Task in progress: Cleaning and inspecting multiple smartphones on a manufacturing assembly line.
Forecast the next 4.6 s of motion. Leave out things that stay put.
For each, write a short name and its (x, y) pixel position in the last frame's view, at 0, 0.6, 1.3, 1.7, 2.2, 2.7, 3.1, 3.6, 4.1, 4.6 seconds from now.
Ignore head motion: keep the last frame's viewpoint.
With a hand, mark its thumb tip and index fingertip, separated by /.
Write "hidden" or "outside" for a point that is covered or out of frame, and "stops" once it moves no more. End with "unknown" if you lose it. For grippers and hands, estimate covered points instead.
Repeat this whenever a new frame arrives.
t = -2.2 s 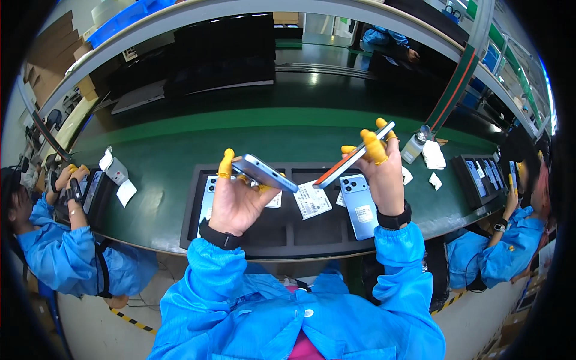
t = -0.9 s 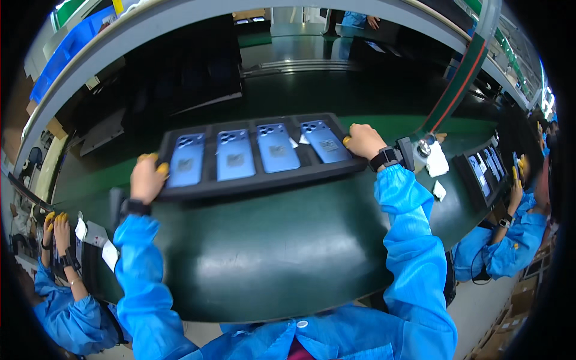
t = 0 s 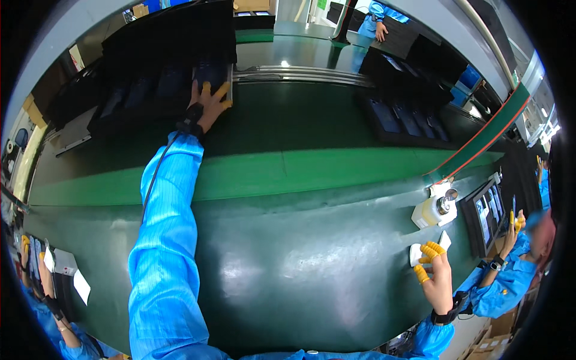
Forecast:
black foam tray: (160, 94) (209, 207) (275, 259) (260, 272) (264, 269) (263, 308) (263, 296) (265, 305) (267, 311) (266, 317)
light blue smartphone: (112, 101) (130, 188) (179, 251) (161, 270) (168, 269) (161, 313) (161, 303) (163, 312) (166, 318) (167, 326)
light blue smartphone: (140, 91) (172, 192) (242, 250) (223, 262) (231, 262) (232, 319) (229, 304) (232, 311) (235, 313) (238, 319)
light blue smartphone: (173, 82) (227, 201) (312, 256) (296, 259) (304, 259) (311, 302) (307, 290) (309, 297) (313, 297) (316, 302)
light blue smartphone: (212, 76) (290, 212) (370, 257) (359, 253) (365, 254) (378, 294) (372, 286) (375, 294) (378, 296) (378, 304)
left hand: (216, 108)/(227, 102) (289, 302)/(323, 299) (144, 262)/(139, 252) (128, 295)/(125, 284) (126, 273)/(126, 256) (100, 290)/(99, 260) (103, 276)/(108, 252) (102, 283)/(107, 258) (107, 286)/(108, 260) (110, 293)/(109, 263)
right hand: (417, 270)/(422, 251) (392, 278)/(401, 260) (393, 273)/(399, 263) (382, 261)/(389, 257) (397, 238)/(400, 222) (425, 246)/(411, 218) (419, 232)/(399, 213) (422, 236)/(403, 217) (422, 232)/(402, 215) (427, 235)/(406, 216)

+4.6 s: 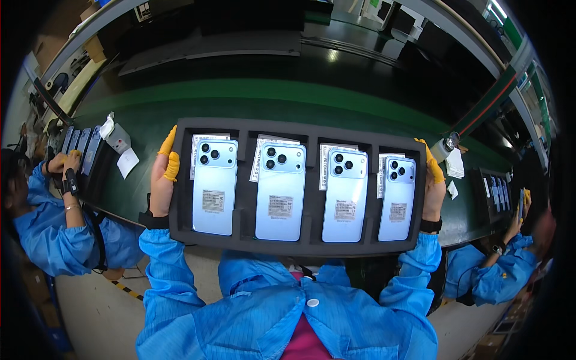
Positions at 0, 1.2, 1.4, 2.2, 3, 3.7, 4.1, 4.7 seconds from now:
light blue smartphone: (214, 187) (213, 186) (213, 186) (221, 184) (222, 152) stops
light blue smartphone: (280, 193) (275, 194) (274, 193) (274, 190) (276, 190) (278, 160) stops
light blue smartphone: (346, 196) (341, 199) (339, 199) (334, 196) (333, 195) (333, 161) stops
light blue smartphone: (397, 199) (397, 200) (395, 199) (378, 200) (384, 174) stops
left hand: (170, 152)/(175, 135) (170, 156)/(172, 135) (168, 157)/(173, 136) (238, 177)/(221, 143) (295, 190)/(281, 148) (306, 153)/(297, 114) (338, 222)/(352, 201) (340, 222)/(351, 203)
right hand: (435, 158)/(419, 143) (433, 161)/(417, 145) (432, 161)/(415, 146) (358, 189)/(374, 163) (317, 196)/(334, 164) (348, 142)/(345, 116) (343, 128)/(341, 118) (346, 124)/(345, 111)

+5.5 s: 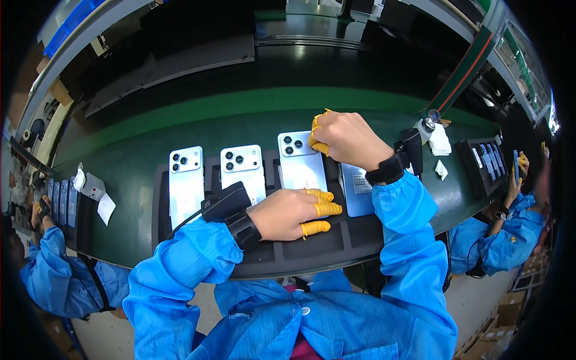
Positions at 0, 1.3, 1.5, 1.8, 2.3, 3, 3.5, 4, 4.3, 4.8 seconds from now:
clear protective film: hidden hidden hidden hidden hidden (355, 186) (378, 106) (308, 188) (327, 110) (244, 200)
left hand: (325, 228)/(334, 206) (319, 224)/(331, 204) (318, 224)/(330, 205) (322, 220)/(334, 202) (322, 223)/(334, 203) (337, 233)/(351, 214) (348, 260)/(359, 223) (303, 267)/(313, 223) (313, 275)/(314, 218) (254, 307)/(257, 271)
right hand: (321, 142)/(317, 138) (395, 277)/(393, 273) (403, 268)/(400, 261) (440, 251)/(446, 246) (359, 211)/(357, 201) (362, 195)/(359, 189) (338, 163)/(339, 143) (316, 191)/(313, 186) (336, 104)/(330, 89) (245, 218)/(245, 210)

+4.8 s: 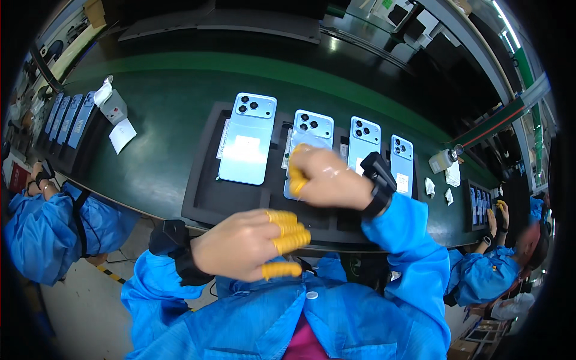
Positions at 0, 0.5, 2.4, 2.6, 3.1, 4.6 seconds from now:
clear protective film: (299, 166) (215, 128) (249, 150) (252, 135) hidden hidden
small white cleaning cloth: (429, 187) (429, 187) (429, 187) (429, 187) (429, 187) (444, 183)
left hand: (291, 277)/(305, 238) (295, 251)/(307, 206) (257, 235)/(256, 202) (263, 226)/(249, 176) (250, 223)/(230, 168) (312, 11)/outside
right hand: (295, 184)/(296, 176) (247, 132)/(244, 111) (240, 148)/(243, 147) (267, 118)/(267, 121) (511, 265)/(516, 263) (452, 190)/(442, 180)

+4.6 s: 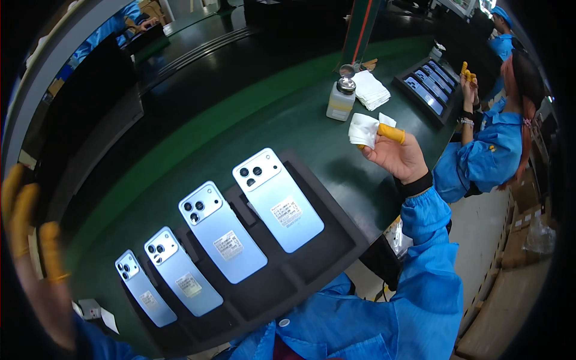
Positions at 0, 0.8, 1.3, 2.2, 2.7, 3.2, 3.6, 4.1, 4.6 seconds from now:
small white cleaning cloth: (364, 130) (269, 227) (353, 98) (228, 175) (218, 189) (238, 177) (257, 178) (255, 170) (250, 158)
left hand: (58, 227)/(46, 199) (271, 206)/(276, 190) (197, 229)/(193, 197) (293, 280)/(298, 244) (290, 283)/(294, 249) (298, 280)/(302, 247) (306, 273)/(309, 242) (307, 272)/(311, 239) (302, 272)/(307, 240)
right hand: (385, 123)/(364, 120) (321, 200)/(307, 169) (361, 97)/(361, 82) (280, 178)/(261, 169) (283, 200)/(259, 188) (299, 203)/(273, 183) (313, 202)/(287, 185) (311, 188)/(289, 174) (309, 185)/(287, 169)

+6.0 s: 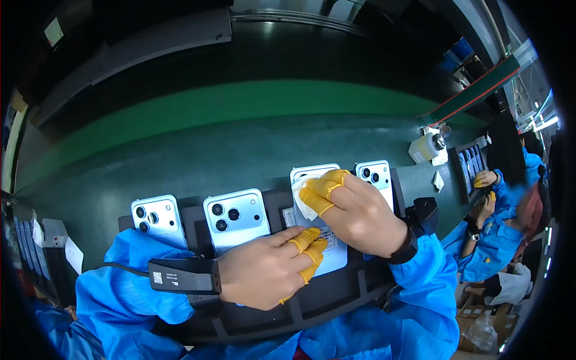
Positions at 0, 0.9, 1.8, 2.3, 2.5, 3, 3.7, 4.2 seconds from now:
small white cleaning cloth: (305, 196) (327, 206) (330, 213) (327, 208) (243, 210) (251, 204) (242, 220) (264, 203)
left hand: (295, 284)/(312, 262) (294, 281)/(317, 260) (308, 282)/(318, 266) (308, 281)/(326, 257) (264, 291)/(288, 270) (273, 301)/(295, 271) (266, 303)/(284, 277) (245, 303)/(273, 276)
right hand: (322, 212)/(319, 204) (341, 218)/(340, 212) (354, 236)/(334, 216) (352, 226)/(343, 212) (283, 230)/(273, 221) (294, 232)/(273, 218) (288, 248)/(275, 240) (292, 223)/(268, 206)

